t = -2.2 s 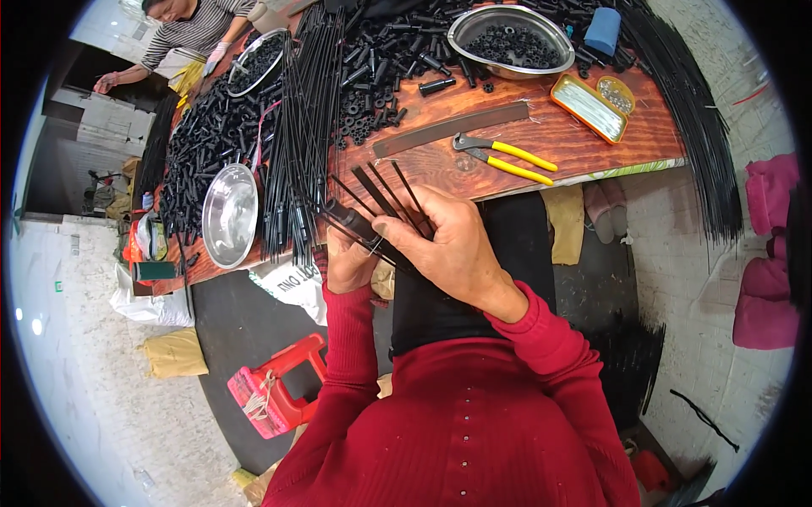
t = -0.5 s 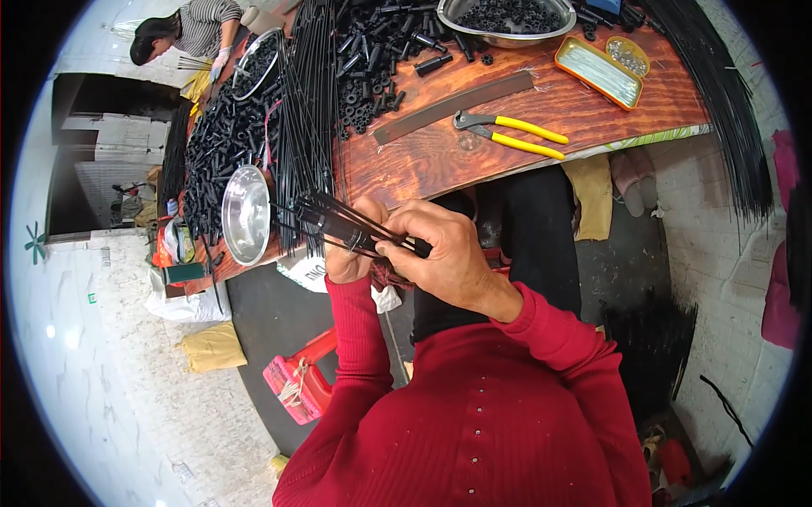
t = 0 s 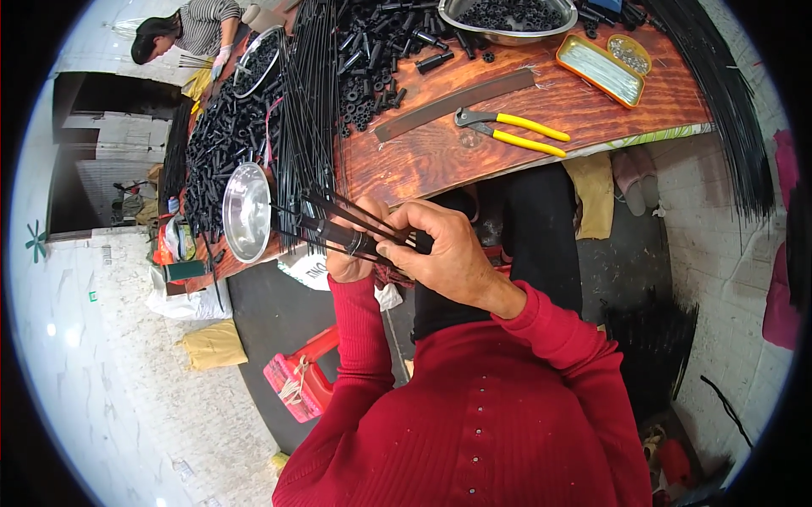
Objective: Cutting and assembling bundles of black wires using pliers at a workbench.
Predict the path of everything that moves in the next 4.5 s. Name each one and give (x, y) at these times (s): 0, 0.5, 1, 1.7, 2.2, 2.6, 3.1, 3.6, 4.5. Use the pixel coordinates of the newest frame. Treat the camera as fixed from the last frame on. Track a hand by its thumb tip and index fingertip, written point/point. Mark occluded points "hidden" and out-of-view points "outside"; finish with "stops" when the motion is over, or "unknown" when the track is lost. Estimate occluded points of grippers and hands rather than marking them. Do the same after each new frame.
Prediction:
black rod bundle wired to a plastic hub: (359, 238) (359, 239) (365, 230) (381, 207) (379, 201) (380, 204) (384, 206) (389, 208) (382, 208)
left hand: (354, 249)/(361, 236) (352, 250)/(366, 242) (361, 240)/(368, 221) (366, 219)/(381, 191) (361, 211)/(377, 181) (364, 212)/(378, 181) (370, 215)/(383, 182) (375, 214)/(389, 184) (375, 216)/(380, 188)
right hand: (386, 248)/(394, 233) (390, 251)/(395, 237) (393, 242)/(395, 231) (400, 215)/(402, 195) (402, 209)/(401, 175) (417, 211)/(418, 167) (402, 217)/(408, 207) (405, 218)/(408, 213) (396, 222)/(402, 218)

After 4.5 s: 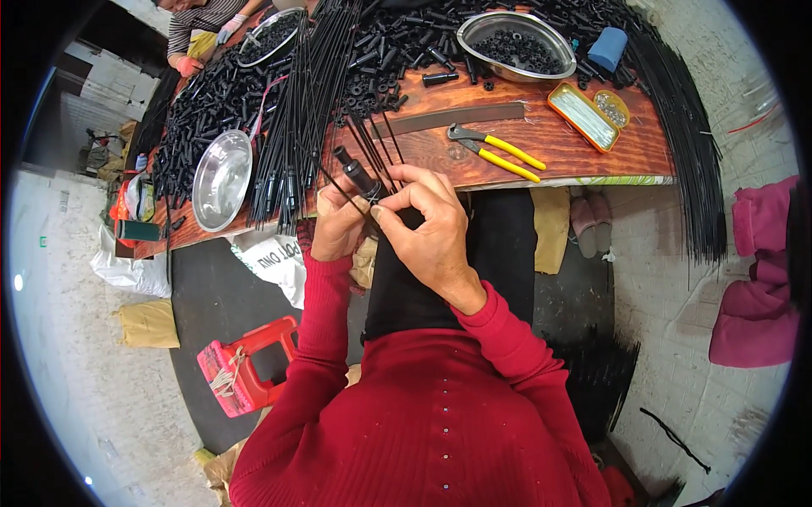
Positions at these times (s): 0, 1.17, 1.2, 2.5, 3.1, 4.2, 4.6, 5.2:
black rod bundle wired to a plastic hub: (373, 193) (361, 214) (361, 215) (362, 210) (365, 212) (367, 203) (369, 206) (375, 205)
left hand: (365, 199)/(372, 176) (353, 222)/(359, 200) (352, 222)/(358, 199) (354, 220)/(357, 194) (359, 222)/(362, 198) (359, 211)/(363, 186) (364, 216)/(369, 190) (369, 218)/(373, 188)
right hand: (385, 207)/(393, 204) (366, 230)/(391, 218) (367, 231)/(392, 219) (379, 221)/(386, 209) (381, 222)/(385, 211) (380, 215)/(386, 207) (379, 217)/(391, 208) (382, 223)/(391, 213)

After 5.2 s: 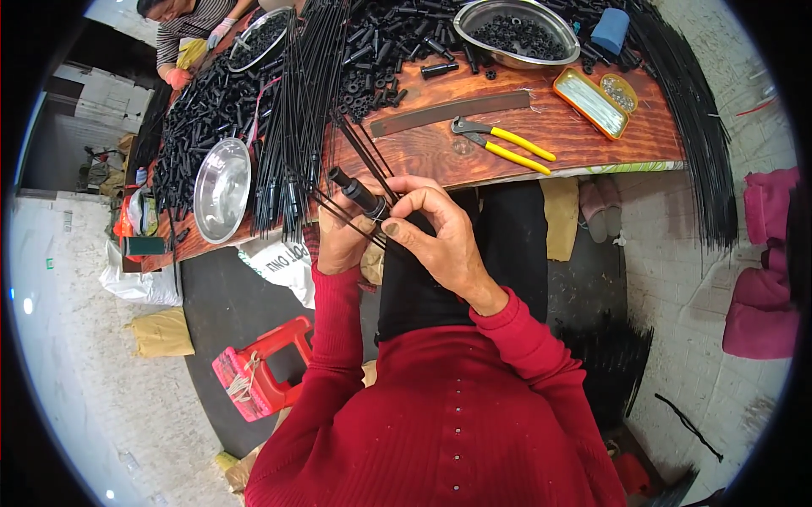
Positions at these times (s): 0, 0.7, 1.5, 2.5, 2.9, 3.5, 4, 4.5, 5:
black rod bundle wired to a plastic hub: (379, 209) (376, 209) (355, 246) (357, 242) (355, 244) (385, 221) (408, 203) (438, 186) (445, 185)
left hand: (374, 223)/(376, 191) (373, 223)/(368, 190) (351, 256)/(360, 229) (328, 245)/(366, 234) (354, 243)/(348, 238) (380, 234)/(368, 206) (417, 215)/(390, 191) (434, 200)/(421, 174) (432, 197)/(431, 176)
right hand: (388, 229)/(397, 217) (388, 223)/(402, 213) (366, 261)/(389, 247) (366, 258)/(385, 244) (370, 262)/(382, 248) (400, 234)/(402, 218) (429, 222)/(423, 205) (447, 213)/(435, 192) (457, 208)/(444, 190)

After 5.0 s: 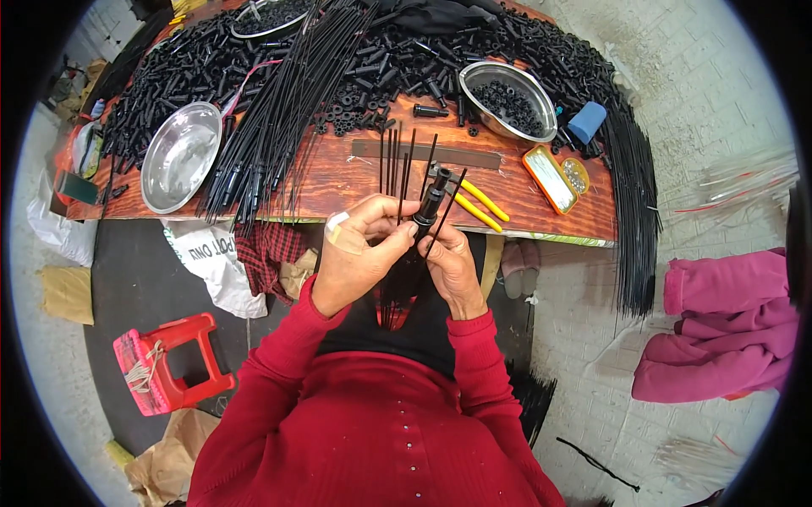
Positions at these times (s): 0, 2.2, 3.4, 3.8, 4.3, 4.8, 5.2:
black rod bundle wired to a plastic hub: (420, 221) (375, 218) (392, 216) (396, 216) (389, 218) stops
yellow-handled pliers: (463, 194) (463, 194) (463, 194) (463, 194) (464, 193) (467, 244) (458, 234)
left hand: (409, 229)/(412, 209) (383, 231)/(369, 204) (399, 226)/(389, 196) (401, 229)/(393, 202) (403, 231)/(388, 211) stops
right hand: (425, 244)/(413, 224) (395, 238)/(402, 229) (416, 219)/(422, 218) (414, 224)/(419, 221) (472, 210)/(481, 196) (467, 258)/(466, 272) (492, 256)/(472, 232)

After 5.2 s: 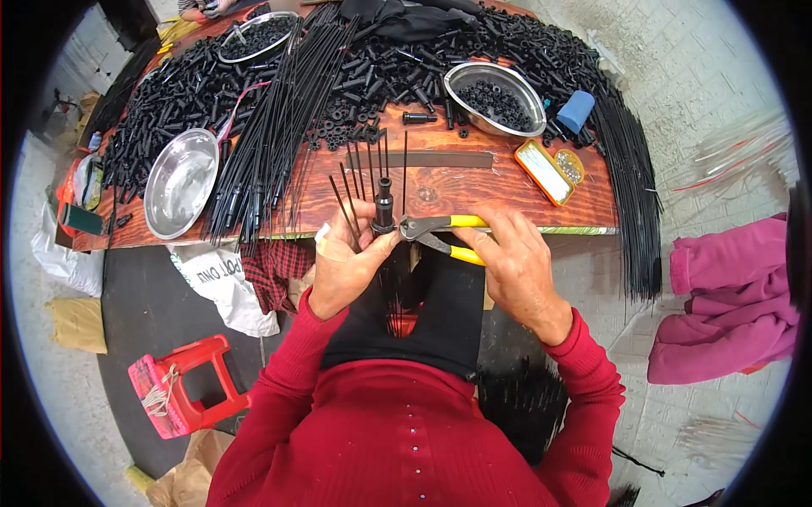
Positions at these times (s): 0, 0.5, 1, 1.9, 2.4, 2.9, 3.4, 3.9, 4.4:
black rod bundle wired to a plastic hub: (383, 226) (386, 227) (387, 230) (387, 242) (407, 255) (433, 246) (427, 230) stops
yellow-handled pliers: (454, 236) (453, 230) (455, 228) (462, 254) (451, 280) (476, 269) (472, 259) stops
left hand: (394, 236)/(380, 215) (399, 237)/(380, 217) (398, 241)/(381, 221) (399, 257)/(392, 223) (406, 281)/(406, 243) (422, 255)/(436, 235) (428, 245)/(432, 214) (427, 238)/(417, 227) (428, 239)/(417, 232)
right hand: (490, 254)/(467, 231) (495, 246)/(467, 217) (499, 235)/(473, 208) (456, 274)/(479, 263) (459, 285)/(468, 299) (482, 273)/(493, 286) (470, 266)/(493, 279) (472, 258)/(492, 277) (469, 258)/(489, 279)

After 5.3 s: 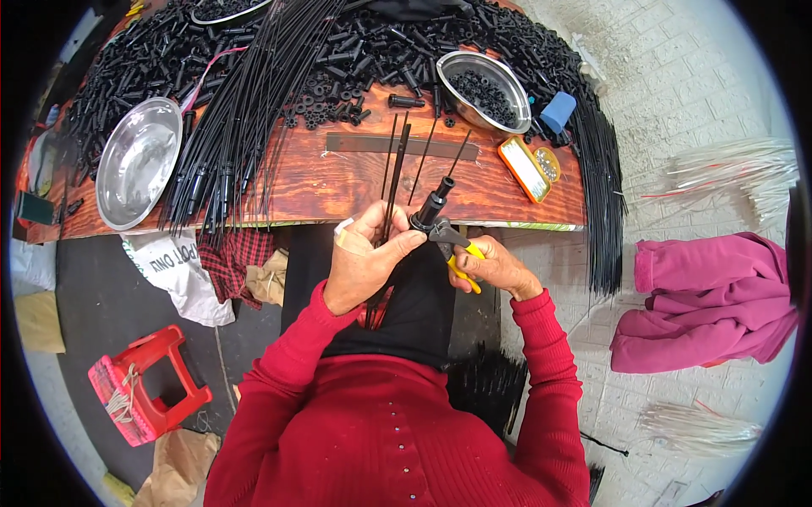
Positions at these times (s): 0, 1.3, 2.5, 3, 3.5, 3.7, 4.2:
black rod bundle wired to a plastic hub: (415, 224) (409, 232) (384, 243) (377, 256) (367, 242) (369, 239) (363, 242)
yellow-handled pliers: (461, 253) (457, 261) (458, 274) (454, 279) (446, 277) (448, 277) (443, 292)
left hand: (417, 237)/(403, 233) (405, 247)/(401, 224) (395, 266)/(395, 235) (388, 273)/(383, 241) (381, 262)/(377, 231) (384, 257)/(377, 228) (374, 264)/(375, 231)
right hand: (457, 261)/(466, 274) (452, 268)/(457, 286) (453, 290)/(460, 297) (457, 299)/(468, 304) (448, 296)/(455, 305) (450, 298)/(458, 307) (445, 303)/(451, 325)

